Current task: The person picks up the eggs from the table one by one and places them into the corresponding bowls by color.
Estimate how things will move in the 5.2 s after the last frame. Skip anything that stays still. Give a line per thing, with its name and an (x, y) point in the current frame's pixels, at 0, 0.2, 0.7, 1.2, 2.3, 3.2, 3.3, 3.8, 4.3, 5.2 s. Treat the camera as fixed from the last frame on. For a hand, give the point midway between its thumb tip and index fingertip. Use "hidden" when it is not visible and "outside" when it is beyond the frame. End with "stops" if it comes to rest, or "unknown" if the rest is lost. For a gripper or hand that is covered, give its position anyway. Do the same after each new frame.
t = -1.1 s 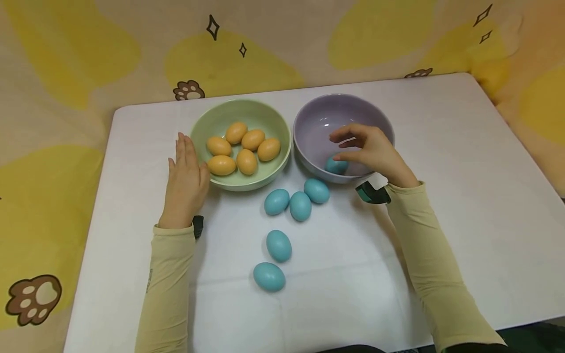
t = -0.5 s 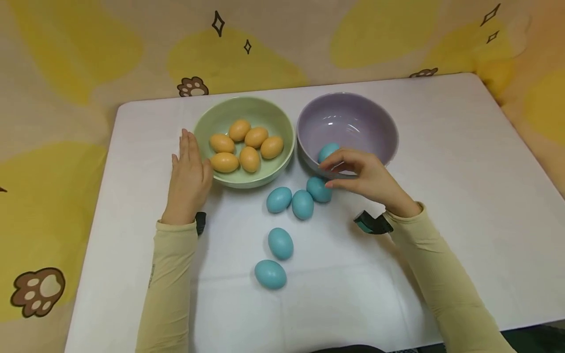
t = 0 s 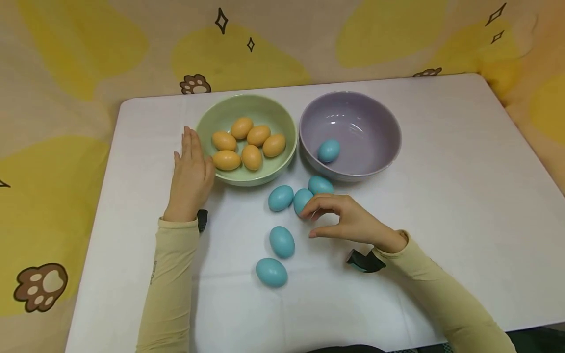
blue egg: (272, 273) (272, 273) (272, 273) (271, 274) (265, 282) (267, 280) (268, 275) (277, 245) (287, 221) (329, 168)
right hand: (303, 229) (294, 248) (279, 279) (273, 279) (263, 287) (268, 283) (269, 278) (279, 249) (290, 225) (334, 172)

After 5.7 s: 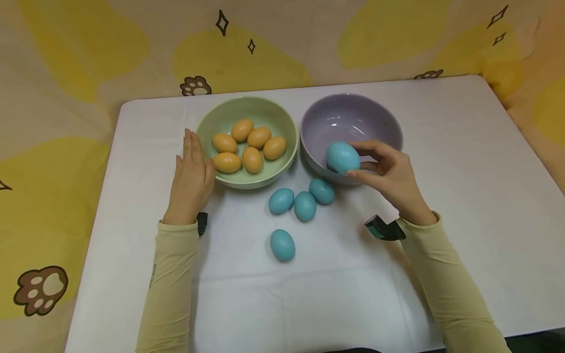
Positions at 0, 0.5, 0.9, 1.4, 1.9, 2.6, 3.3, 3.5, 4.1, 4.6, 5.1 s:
right hand: (347, 162) (352, 154) (347, 159) (339, 163) (339, 165) (335, 163) (313, 198) (306, 210) (289, 235) (283, 242) (274, 255)

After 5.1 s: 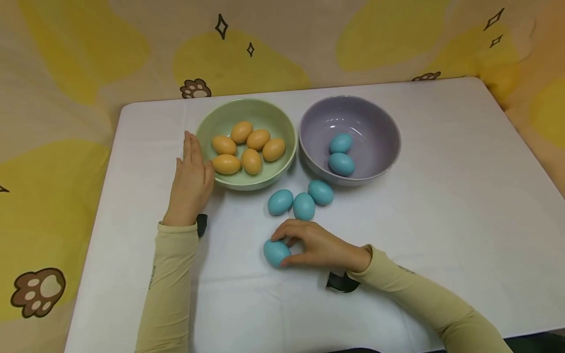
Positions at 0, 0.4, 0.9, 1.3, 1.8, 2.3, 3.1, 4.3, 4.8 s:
blue egg: (277, 253) (277, 257) (278, 257) (278, 256) (279, 255) (284, 246) (296, 225) (341, 171) (345, 158)
right hand: (273, 256) (270, 264) (269, 262) (270, 261) (271, 259) (275, 250) (289, 229) (334, 173) (336, 158)

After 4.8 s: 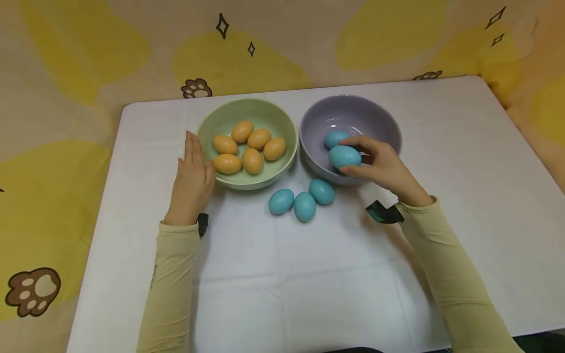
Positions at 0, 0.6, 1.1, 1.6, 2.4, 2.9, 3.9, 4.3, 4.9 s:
blue egg: (345, 158) (339, 159) (336, 158) (330, 154) stops
blue egg: (305, 207) (305, 207) (305, 207) (305, 207) (305, 207) (305, 207) (304, 207) (298, 209) (295, 224)
right hand: (337, 158) (330, 159) (328, 160) (333, 157) (328, 171) (321, 193) (303, 210) (296, 215) (289, 229)

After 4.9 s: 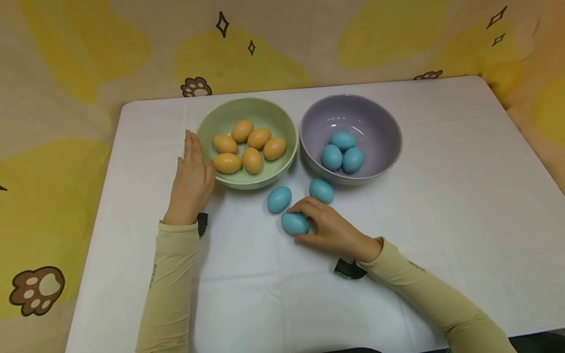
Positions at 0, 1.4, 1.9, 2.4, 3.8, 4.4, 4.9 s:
blue egg: (295, 224) (298, 223) (304, 213) (314, 202) (345, 164) (342, 160) (335, 163)
right hand: (289, 229) (291, 226) (300, 217) (310, 206) (343, 164) (337, 159) (337, 162)

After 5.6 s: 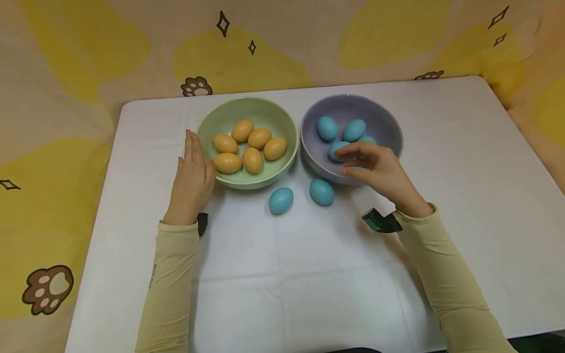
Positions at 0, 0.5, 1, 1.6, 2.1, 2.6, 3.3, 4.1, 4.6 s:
blue egg: (281, 201) (281, 201) (281, 201) (281, 201) (281, 204) (278, 210) (278, 210) (284, 200) (302, 180)
right hand: (335, 163) (316, 182) (293, 197) (283, 198) (279, 202) (276, 212) (275, 213) (285, 203) (302, 182)

